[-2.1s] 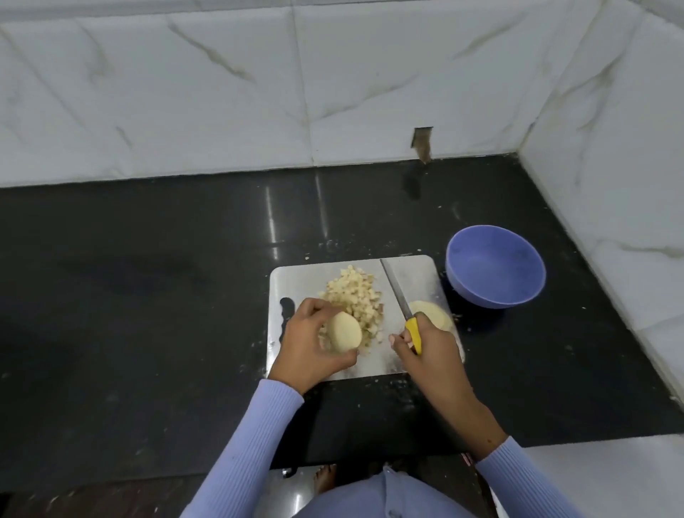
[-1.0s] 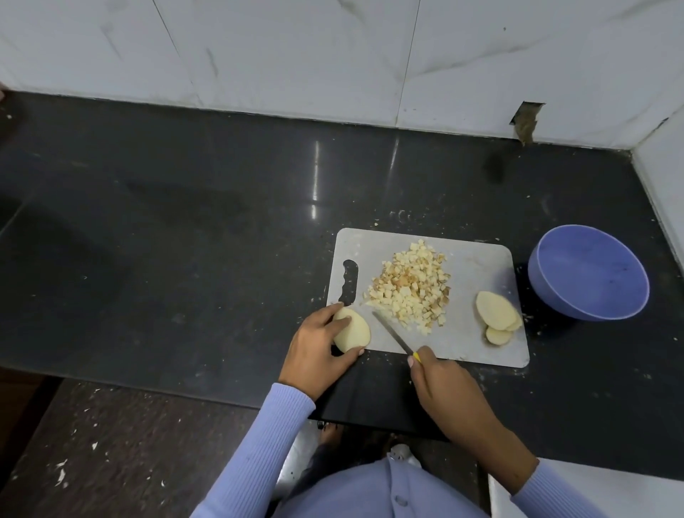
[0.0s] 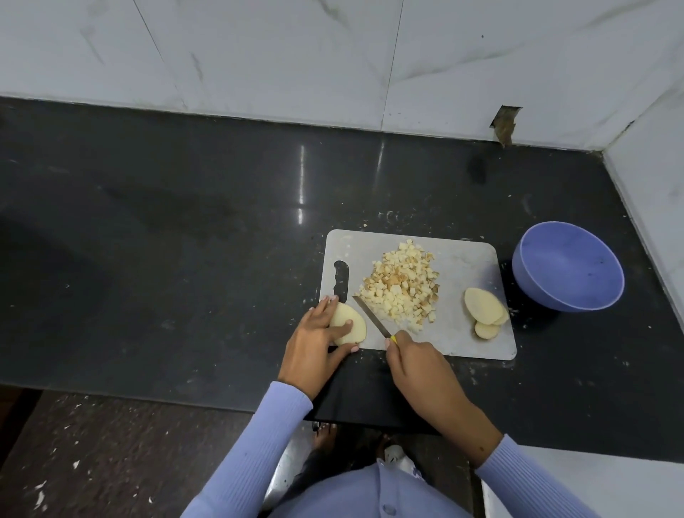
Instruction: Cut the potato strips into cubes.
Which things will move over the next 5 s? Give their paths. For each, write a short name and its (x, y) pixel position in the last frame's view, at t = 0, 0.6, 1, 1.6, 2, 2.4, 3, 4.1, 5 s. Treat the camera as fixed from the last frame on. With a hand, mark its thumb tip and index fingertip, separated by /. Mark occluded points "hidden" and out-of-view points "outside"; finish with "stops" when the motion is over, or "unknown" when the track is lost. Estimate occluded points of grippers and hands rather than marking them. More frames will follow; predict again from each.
yellow-handled knife: (382, 327) (382, 349) (393, 349) (372, 337) (396, 367) (361, 325) (397, 368) (393, 362) (393, 371)
left hand: (353, 349)/(350, 327) (350, 352)/(350, 339) (351, 348)/(349, 342) (352, 348)/(346, 350) (353, 353)/(348, 348) (351, 353)/(346, 348) (351, 348)/(346, 346) (346, 347)/(342, 347) (345, 346)/(340, 350)
right hand: (386, 336)/(394, 350) (384, 359)/(393, 363) (398, 358)/(408, 377) (375, 345)/(385, 361) (401, 376)/(411, 397) (363, 331)/(371, 345) (400, 375)/(414, 398) (398, 373)/(411, 399) (395, 380)/(407, 401)

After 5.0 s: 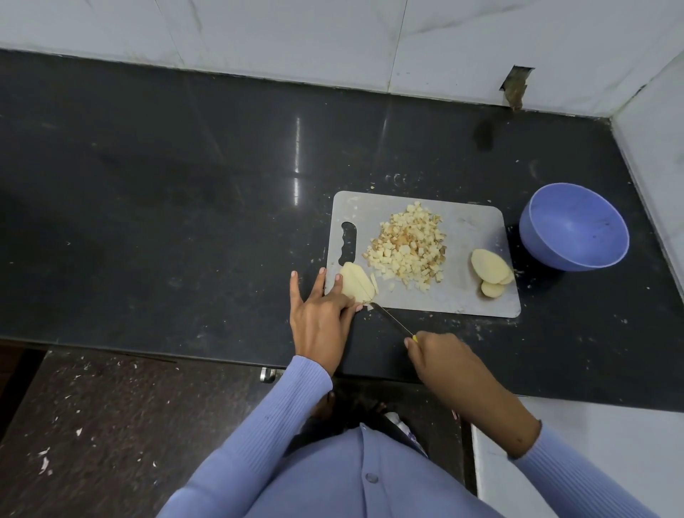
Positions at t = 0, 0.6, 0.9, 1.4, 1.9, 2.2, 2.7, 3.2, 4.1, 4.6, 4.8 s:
yellow-handled knife: (402, 326) (365, 298) (394, 327) (360, 294) (391, 323) (379, 307) (361, 302) (387, 321) (439, 307) (413, 305) (398, 299)
left hand: (354, 304)/(349, 307) (350, 301)/(346, 302) (350, 300)/(346, 303) (348, 300)/(346, 297) (349, 300)/(345, 298) (348, 301)/(346, 296) (347, 297)/(340, 293) (346, 296)/(341, 295) (342, 299)/(362, 285) (356, 300)/(360, 283) (367, 299)/(364, 287)
right hand: (405, 334)/(415, 355) (369, 303)/(378, 314) (398, 336)/(408, 349) (365, 297)/(378, 317) (394, 332)/(407, 341) (385, 312)/(401, 336) (366, 307)/(379, 322) (395, 328)/(408, 335) (440, 318)/(448, 346) (415, 315)/(425, 344) (399, 304)/(408, 334)

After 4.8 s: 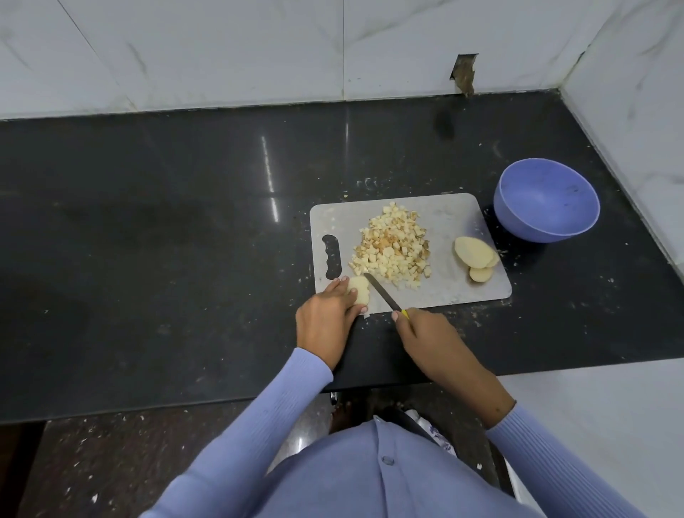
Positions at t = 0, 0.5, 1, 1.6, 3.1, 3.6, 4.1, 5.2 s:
yellow-handled knife: (391, 302) (375, 295) (387, 311) (384, 316) (381, 310) (375, 326) (381, 316) (384, 324)
left hand: (361, 307)/(356, 296) (360, 315)/(354, 303) (360, 317)/(352, 304) (357, 313)/(351, 300) (349, 315)/(345, 301) (349, 315)/(346, 305) (348, 315)/(342, 303) (344, 314)/(341, 309)
right hand: (393, 308)/(407, 336) (378, 304)/(385, 316) (391, 322)/(402, 339) (387, 328)/(398, 340) (383, 319)/(394, 342) (378, 336)/(388, 349) (383, 324)/(395, 346) (390, 334)/(399, 345)

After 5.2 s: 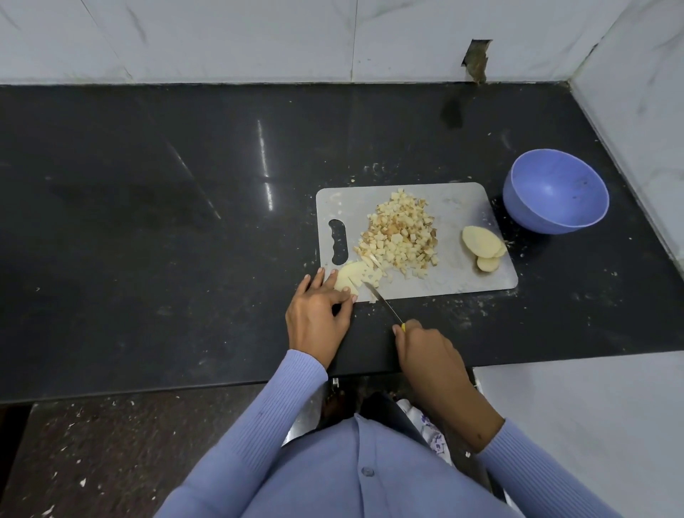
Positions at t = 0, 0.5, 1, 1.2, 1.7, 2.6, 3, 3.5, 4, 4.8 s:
yellow-handled knife: (391, 311) (362, 290) (359, 297) (373, 313) (387, 322) (353, 295) (366, 309) (392, 313) (406, 287) (405, 250)
pale potato slice: (352, 278) (349, 279) (354, 277) (354, 277) (352, 278) (354, 277) (354, 277) (354, 278) (360, 276) (382, 261)
left hand: (350, 300)/(347, 295) (342, 301)/(341, 293) (341, 301)/(344, 297) (340, 299)/(343, 298) (342, 297)/(343, 295) (338, 297)/(336, 292) (336, 297)/(337, 293) (339, 294)/(333, 272) (354, 296)/(340, 264) (364, 275)/(362, 251)
right hand: (397, 320)/(406, 332) (364, 297)/(373, 319) (364, 305)/(373, 312) (377, 323)/(387, 332) (392, 331)/(404, 346) (357, 302)/(367, 311) (369, 318)/(380, 325) (396, 323)/(413, 345) (408, 298)/(424, 325) (374, 281)/(398, 277)

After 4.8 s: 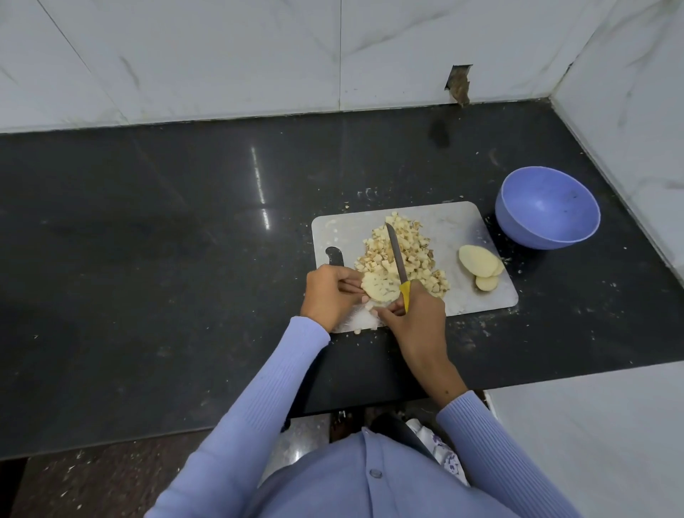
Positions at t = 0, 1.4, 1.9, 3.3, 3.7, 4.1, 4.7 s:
yellow-handled knife: (403, 274) (421, 252) (540, 242) (460, 251) (401, 288) (389, 305) (374, 309)
oval potato slice with skin: (478, 261) (478, 261) (478, 261) (389, 279) (346, 315) stops
left hand: (364, 302)/(361, 278) (376, 285)/(383, 276) (459, 275)/(453, 251) (378, 269)/(378, 262) (335, 305)/(328, 298) (360, 322)/(346, 299) (363, 324)/(344, 311)
right hand: (374, 307)/(398, 302) (404, 276)/(417, 281) (519, 269)/(534, 276) (448, 274)/(467, 277) (404, 295)/(410, 300) (396, 312)/(405, 319) (382, 318)/(388, 318)

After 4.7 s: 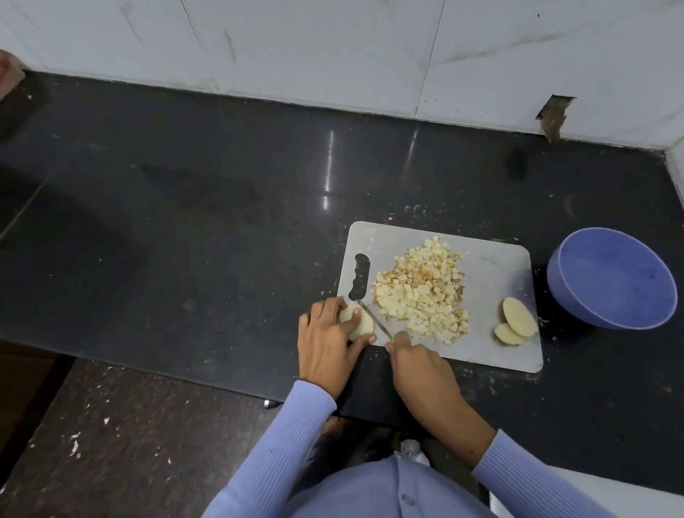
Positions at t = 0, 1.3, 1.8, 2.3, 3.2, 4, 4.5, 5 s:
yellow-handled knife: (383, 328) (408, 348) (378, 331) (390, 336) (373, 329) (406, 362) (379, 336) (374, 340)
left hand: (368, 338)/(355, 320) (365, 336)/(355, 330) (363, 334)/(352, 334) (357, 340)/(350, 336) (354, 333)/(347, 329) (349, 335)/(347, 327) (352, 332)/(345, 328) (350, 330)/(309, 315)
right hand: (387, 339)/(395, 341) (412, 357)/(423, 370) (382, 340)/(393, 347) (394, 344)/(404, 354) (377, 334)/(389, 343) (409, 369)/(423, 382) (384, 343)/(400, 361) (386, 352)/(401, 359)

